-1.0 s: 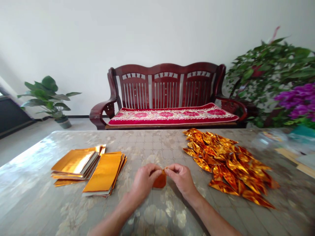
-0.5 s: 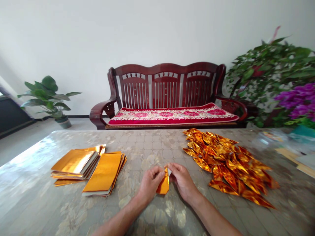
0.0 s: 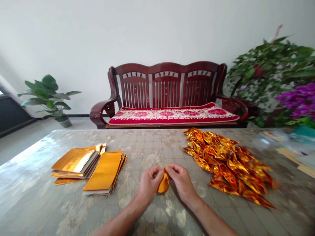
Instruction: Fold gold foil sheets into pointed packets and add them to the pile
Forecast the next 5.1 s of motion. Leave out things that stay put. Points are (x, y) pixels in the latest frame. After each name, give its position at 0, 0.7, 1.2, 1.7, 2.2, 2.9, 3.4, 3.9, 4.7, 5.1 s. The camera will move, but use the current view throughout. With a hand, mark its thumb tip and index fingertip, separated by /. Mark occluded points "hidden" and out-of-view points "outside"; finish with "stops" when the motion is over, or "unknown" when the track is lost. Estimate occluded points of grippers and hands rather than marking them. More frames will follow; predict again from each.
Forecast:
folded gold foil packet: (164, 182) (171, 171) (167, 168) (164, 168) (162, 166) (162, 167) (162, 168) (161, 169) (161, 174) (161, 175)
left hand: (164, 170)/(163, 177) (164, 174)/(163, 164) (160, 169)/(157, 165) (157, 167)/(154, 168) (154, 164)/(151, 165) (154, 165)/(154, 163) (155, 165)/(154, 160) (153, 167)/(152, 168) (153, 170)/(157, 172) (153, 170)/(157, 173)
right hand: (165, 167)/(164, 171) (176, 159)/(176, 164) (173, 161)/(174, 163) (172, 162)/(173, 163) (169, 163)/(173, 166) (169, 163)/(174, 167) (170, 164)/(174, 167) (170, 169)/(172, 168) (169, 172)/(165, 174) (170, 173)/(163, 174)

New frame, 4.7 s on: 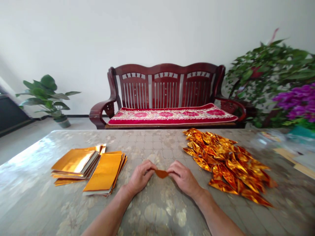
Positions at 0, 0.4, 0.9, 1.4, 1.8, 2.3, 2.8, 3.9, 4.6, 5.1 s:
left hand: (154, 170)/(157, 172) (153, 170)/(157, 173) (154, 172)/(160, 173) (156, 173)/(160, 176) (157, 173)/(160, 177) (159, 174)/(162, 175) (158, 172)/(162, 174) (158, 172)/(161, 171) (157, 171)/(160, 172) (160, 173)/(163, 176)
right hand: (169, 172)/(165, 174) (170, 173)/(164, 174) (171, 175)/(165, 175) (170, 176)/(161, 175) (168, 176)/(162, 177) (169, 174)/(163, 175) (167, 174)/(161, 173) (168, 172)/(161, 171) (167, 171)/(160, 169) (166, 172)/(161, 172)

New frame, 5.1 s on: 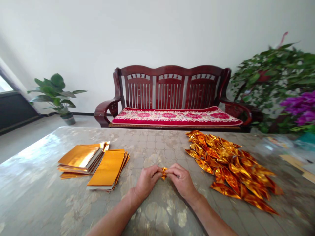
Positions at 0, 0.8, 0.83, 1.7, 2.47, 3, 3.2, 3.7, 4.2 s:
left hand: (161, 173)/(164, 176) (161, 177)/(162, 183) (161, 177)/(162, 183) (157, 170)/(162, 171) (160, 168)/(164, 170) (160, 171)/(164, 171) (160, 172)/(164, 172) (160, 171)/(161, 170) (160, 168)/(161, 172)
right hand: (167, 172)/(163, 172) (170, 175)/(166, 181) (170, 175)/(166, 182) (170, 171)/(166, 171) (169, 172)/(163, 171) stops

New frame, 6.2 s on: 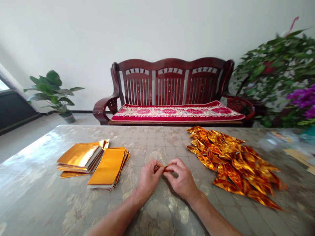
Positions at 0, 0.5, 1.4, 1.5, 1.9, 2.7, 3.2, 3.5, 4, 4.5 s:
left hand: (162, 167)/(162, 170) (163, 167)/(163, 170) (164, 166)/(162, 166) (163, 163)/(162, 164) (159, 168)/(164, 165) (163, 174)/(166, 177) (163, 175)/(164, 180) (162, 174)/(163, 179) (157, 169)/(160, 172) (155, 169)/(161, 170)
right hand: (166, 171)/(165, 171) (168, 170)/(165, 171) (174, 169)/(169, 169) (174, 168)/(169, 170) (175, 165)/(171, 167) (169, 174)/(166, 175) (168, 176)/(164, 178) (166, 174)/(164, 178) (170, 172)/(164, 172) (169, 170)/(164, 170)

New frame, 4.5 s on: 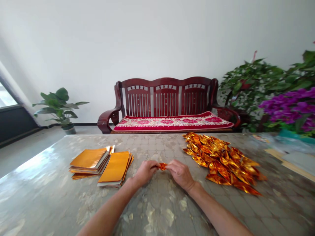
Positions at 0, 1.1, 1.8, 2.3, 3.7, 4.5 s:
folded gold foil packet: (162, 167) (164, 172) (167, 177) (165, 178) (166, 179) (165, 171)
left hand: (156, 168)/(161, 169) (158, 173)/(162, 174) (162, 174)/(163, 176) (163, 173)/(165, 177) (163, 174)/(164, 177) (164, 173)/(166, 175)
right hand: (168, 167)/(164, 168) (171, 175)/(166, 175) (171, 174)/(167, 175) (170, 175)/(168, 177) (169, 174)/(167, 176) (171, 171)/(169, 172)

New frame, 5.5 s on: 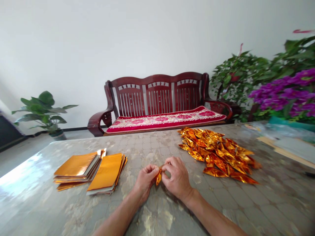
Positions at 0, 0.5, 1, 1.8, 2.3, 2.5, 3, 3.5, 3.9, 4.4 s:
folded gold foil packet: (159, 176) (158, 177) (158, 175) (157, 174) (156, 173) (156, 175) (161, 169) (163, 172) (161, 173) (161, 176)
left hand: (161, 167)/(158, 172) (161, 167)/(157, 175) (159, 167)/(156, 174) (159, 167)/(156, 172) (157, 170)/(155, 170) (158, 175)/(158, 174) (155, 171)/(156, 160) (160, 177)/(163, 175) (158, 176)/(161, 176) (158, 178)/(162, 181)
right hand: (165, 171)/(163, 172) (165, 172)/(164, 174) (164, 171)/(163, 172) (162, 169)/(162, 171) (171, 171)/(164, 170) (169, 173)/(161, 173) (171, 168)/(166, 170) (169, 172)/(164, 174) (166, 175)/(161, 175) (164, 176)/(161, 180)

